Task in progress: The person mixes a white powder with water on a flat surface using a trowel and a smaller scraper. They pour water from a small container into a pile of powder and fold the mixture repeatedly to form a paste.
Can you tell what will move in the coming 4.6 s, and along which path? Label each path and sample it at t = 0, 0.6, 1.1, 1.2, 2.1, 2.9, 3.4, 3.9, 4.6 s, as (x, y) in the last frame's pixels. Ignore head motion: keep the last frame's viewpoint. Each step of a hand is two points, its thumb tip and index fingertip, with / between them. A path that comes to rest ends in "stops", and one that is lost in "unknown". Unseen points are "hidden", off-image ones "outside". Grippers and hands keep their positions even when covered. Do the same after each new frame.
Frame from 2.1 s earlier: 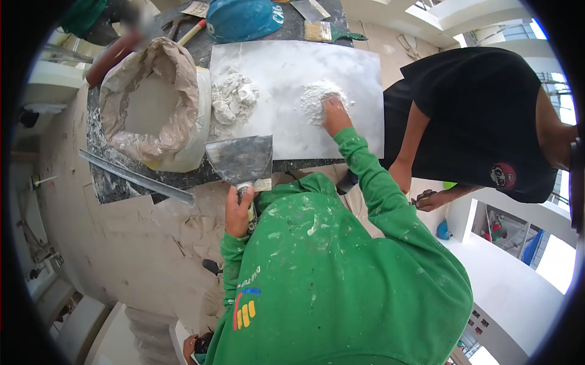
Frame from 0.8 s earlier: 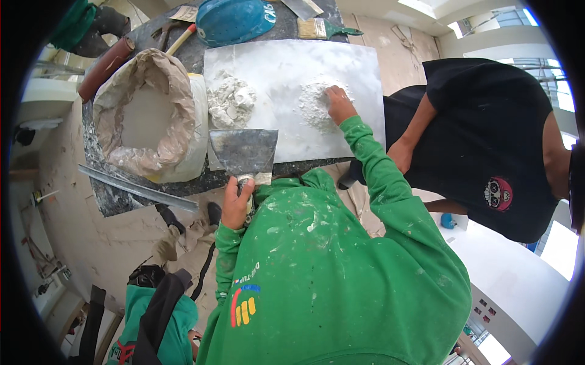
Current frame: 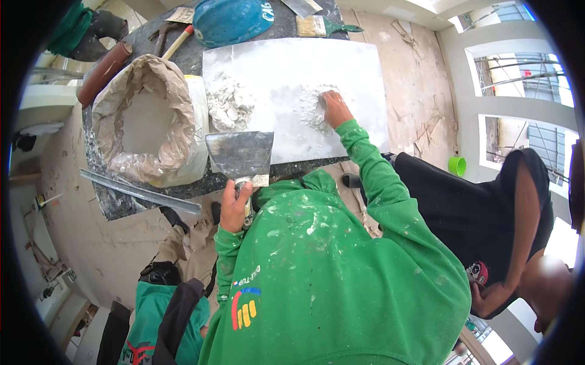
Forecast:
right hand: (330, 106)/(324, 97) (334, 115)/(324, 108) (331, 109)/(324, 101) (331, 100)/(324, 92) (340, 116)/(332, 111) (329, 98)/(322, 88) (347, 99)/(334, 93) (336, 109)/(326, 102) (332, 100)/(329, 89)

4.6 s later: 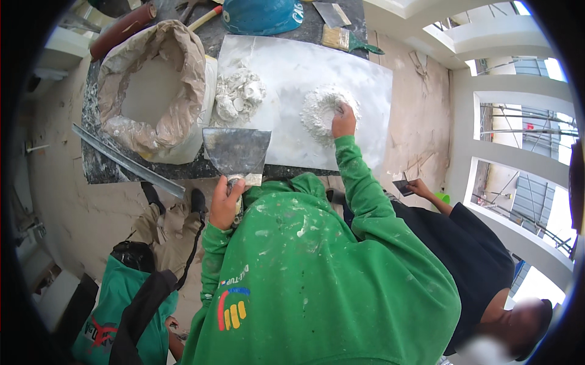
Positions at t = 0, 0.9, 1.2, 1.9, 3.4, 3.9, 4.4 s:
wide metal trowel with handle: (237, 158) (238, 158) (241, 160) (258, 150) (266, 146) stops
left hand: (241, 181)/(242, 178) (243, 181)/(245, 178) (247, 184)/(248, 181) (258, 170)/(259, 169) (250, 173)/(240, 158) (217, 189)/(209, 179) (215, 205)/(208, 198)
right hand: (338, 114)/(338, 102) (351, 130)/(342, 123) (343, 115)/(333, 107) (352, 113)/(348, 94) (345, 186)/(350, 181) (318, 234)/(315, 230) (345, 45)/(342, 44)

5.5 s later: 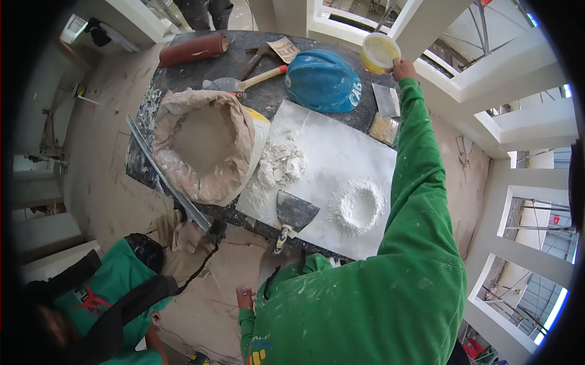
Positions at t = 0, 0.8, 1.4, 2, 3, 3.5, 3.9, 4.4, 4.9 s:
small yellow plastic container: (379, 53) (397, 208) (395, 209) (391, 212) (389, 212) (385, 211) stops
left hand: (249, 290)/(244, 286) (243, 269)/(241, 264) (243, 274)/(241, 271) (245, 274)/(244, 275) (248, 271)/(247, 268) (241, 267)/(240, 262) stops
right hand: (393, 61)/(392, 67) (413, 213)/(414, 205) (409, 214)/(414, 205) (408, 214)/(415, 204) (407, 215)/(414, 204) (401, 213)/(408, 203) stops

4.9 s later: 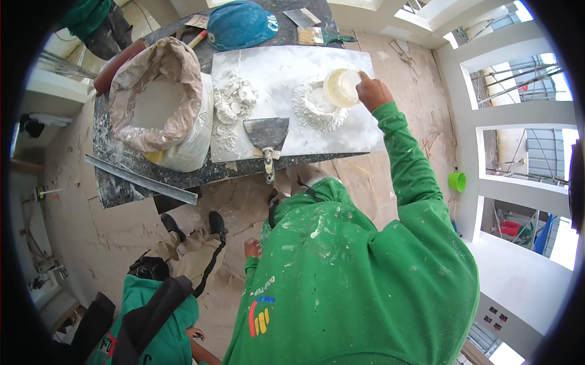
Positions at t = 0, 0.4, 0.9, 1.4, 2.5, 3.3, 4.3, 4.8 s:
wide metal trowel with handle: (267, 141) (267, 141) (267, 141) (267, 141) (267, 141) (267, 141) (247, 196) (258, 209)
small yellow plastic container: (343, 88) (345, 83) (346, 79) (344, 55) (296, 8) (291, 2) stops
small rectangular metal scraper: (303, 17) (303, 17) (303, 17) (303, 17) (303, 17) (304, 10) (264, 135) (263, 129)
left hand: (254, 240)/(251, 237) (254, 238)/(251, 235) (254, 238)/(251, 235) (255, 240)/(252, 237) (280, 249)/(273, 250) (258, 196)/(247, 200) (271, 222)/(258, 225) (289, 231)/(275, 236)
right hand: (361, 85)/(361, 77) (363, 80)/(364, 72) (363, 77)/(364, 69) (366, 53)/(360, 54) (308, 8)/(306, 13) (305, 5)/(310, 2) (277, 162)/(267, 139) (272, 142)/(264, 130)

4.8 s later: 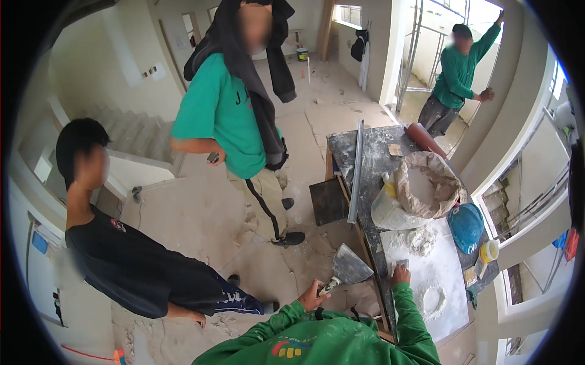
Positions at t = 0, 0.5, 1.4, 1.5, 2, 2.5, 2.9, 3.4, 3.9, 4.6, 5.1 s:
wide metal trowel with handle: (347, 269) (359, 272) (400, 298) (397, 299) (396, 298) (323, 310) (289, 328) (293, 322) (294, 325) (296, 318) (297, 325)
small rectangular metal scraper: (402, 266) (403, 289) (400, 314) (405, 311) (400, 318) (437, 313) (445, 323) (430, 334) (438, 320) (442, 315) (444, 305)
left hand: (329, 295)/(322, 284) (355, 307)/(350, 293) (380, 324)/(384, 320) (377, 324)/(380, 321) (379, 322)/(382, 314) (319, 325)/(315, 317) (289, 339)/(285, 335) (287, 333)/(286, 326) (288, 337)/(288, 329) (291, 334)/(290, 324) (295, 339)/(292, 333)
right hand: (389, 276)/(398, 267) (409, 295)/(408, 291) (400, 307)/(397, 295) (407, 305)/(403, 295) (398, 315)/(393, 314) (446, 312)/(443, 309) (448, 326)/(445, 326) (433, 335)/(433, 335) (440, 320)/(442, 319) (445, 313)/(447, 313) (447, 301)/(448, 300)

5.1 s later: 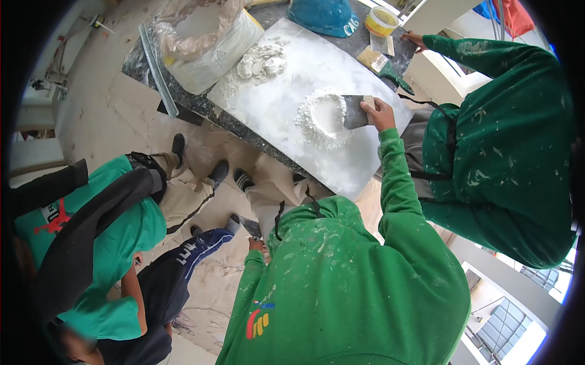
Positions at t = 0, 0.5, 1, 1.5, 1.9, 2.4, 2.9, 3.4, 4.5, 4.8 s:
wide metal trowel with handle: (251, 228) (251, 229) (249, 227) (250, 225) (243, 222) (243, 215) (241, 219) (247, 221) (253, 226) (251, 226)
small rectangular metal scraper: (357, 111) (373, 109) (357, 95) (346, 98) (370, 120) (362, 126) (365, 115) (352, 104) (324, 81) (334, 89)
left hand: (263, 240)/(257, 236) (262, 241)/(256, 236) (258, 239)/(251, 235) (258, 238)/(252, 233) (254, 235)/(250, 231) (253, 226)/(247, 226) (250, 233)/(242, 227) (255, 233)/(247, 229) (262, 238)/(255, 233) (264, 245)/(263, 240)
right hand: (362, 103)/(365, 100) (380, 101)/(383, 99) (359, 86)/(366, 80) (348, 90)/(355, 81) (379, 113)/(382, 112) (366, 121)/(372, 120) (370, 109)/(375, 107) (357, 96)/(364, 90) (319, 75)/(313, 68) (332, 81)/(328, 71)

